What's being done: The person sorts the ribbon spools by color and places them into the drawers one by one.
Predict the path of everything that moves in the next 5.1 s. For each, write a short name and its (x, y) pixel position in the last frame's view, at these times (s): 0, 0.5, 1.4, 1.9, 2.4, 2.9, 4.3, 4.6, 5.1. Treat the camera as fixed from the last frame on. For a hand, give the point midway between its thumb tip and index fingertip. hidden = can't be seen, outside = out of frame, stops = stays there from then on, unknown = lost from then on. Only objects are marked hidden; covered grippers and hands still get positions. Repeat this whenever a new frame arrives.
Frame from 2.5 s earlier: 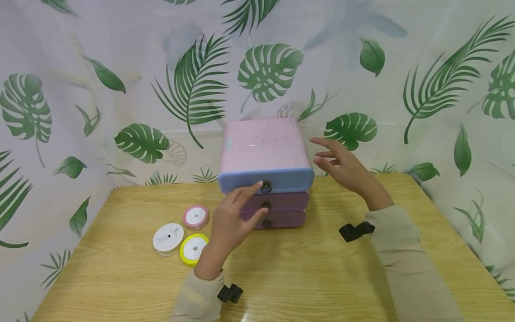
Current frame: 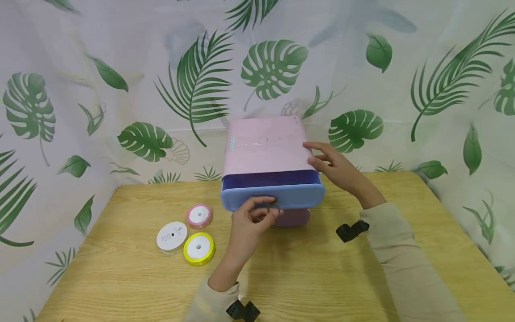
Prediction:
blue drawer with ring pull: (273, 196) (275, 207) (277, 226) stops
left hand: (283, 203) (285, 216) (288, 234) (288, 238) (279, 245) (241, 245) (219, 234) (220, 236) (220, 239)

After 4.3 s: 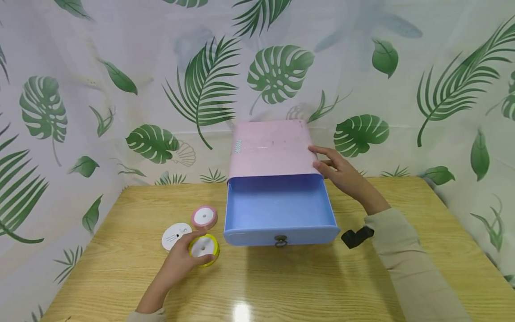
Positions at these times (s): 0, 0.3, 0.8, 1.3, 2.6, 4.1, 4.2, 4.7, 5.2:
yellow ribbon spool: (204, 249) (204, 248) (204, 248) (204, 250) (201, 227) (237, 199) (241, 199) (255, 200) (263, 204)
left hand: (223, 236) (224, 238) (224, 241) (223, 243) (221, 222) (258, 197) (261, 198) (273, 200) (279, 203)

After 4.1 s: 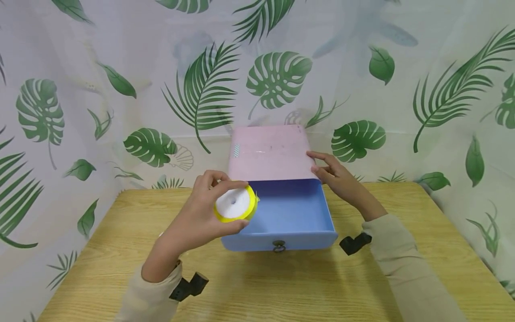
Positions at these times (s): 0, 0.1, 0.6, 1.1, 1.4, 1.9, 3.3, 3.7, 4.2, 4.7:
yellow ribbon spool: (236, 204) (239, 204) (254, 205) (261, 208) (260, 223) stops
left hand: (256, 202) (259, 203) (271, 205) (277, 208) (275, 202) (267, 196) (276, 262) (279, 257) (286, 251) (289, 249)

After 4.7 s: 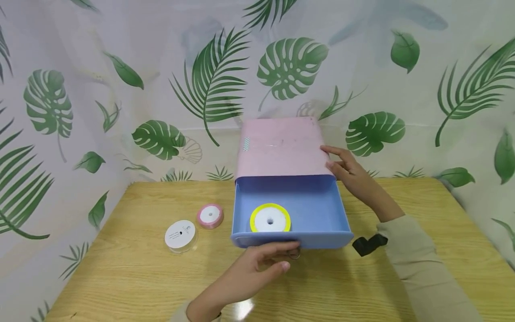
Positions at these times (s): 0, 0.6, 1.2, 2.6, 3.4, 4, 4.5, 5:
blue drawer with ring pull: (292, 234) (291, 233) (290, 212) (286, 189) (285, 185) stops
yellow ribbon spool: (270, 220) (269, 219) (269, 199) hidden hidden hidden hidden hidden
left hand: (300, 246) (299, 241) (298, 218) (296, 189) (295, 185) (288, 197) (283, 207) (287, 208)

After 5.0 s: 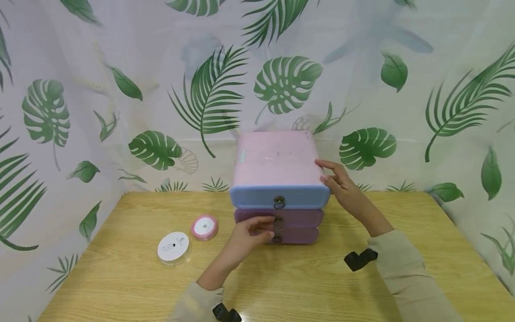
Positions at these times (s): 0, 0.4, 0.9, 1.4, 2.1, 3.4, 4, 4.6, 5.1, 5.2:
left hand: (281, 221) (289, 219) (288, 218) (288, 218) (287, 224) (281, 216) (287, 213) (282, 215) (285, 212) (285, 211)

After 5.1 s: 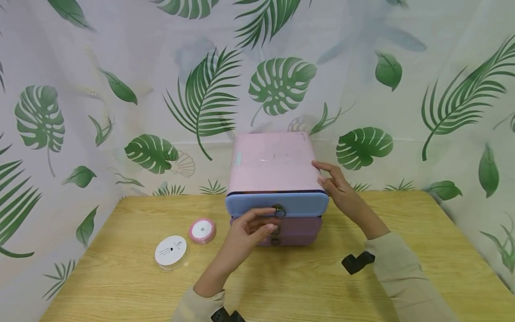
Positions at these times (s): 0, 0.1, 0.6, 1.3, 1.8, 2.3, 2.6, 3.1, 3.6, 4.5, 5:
left hand: (282, 214) (282, 213) (285, 210) (286, 210) (285, 208) (286, 207) (286, 205) (285, 204) (282, 207) (273, 227) (275, 229)

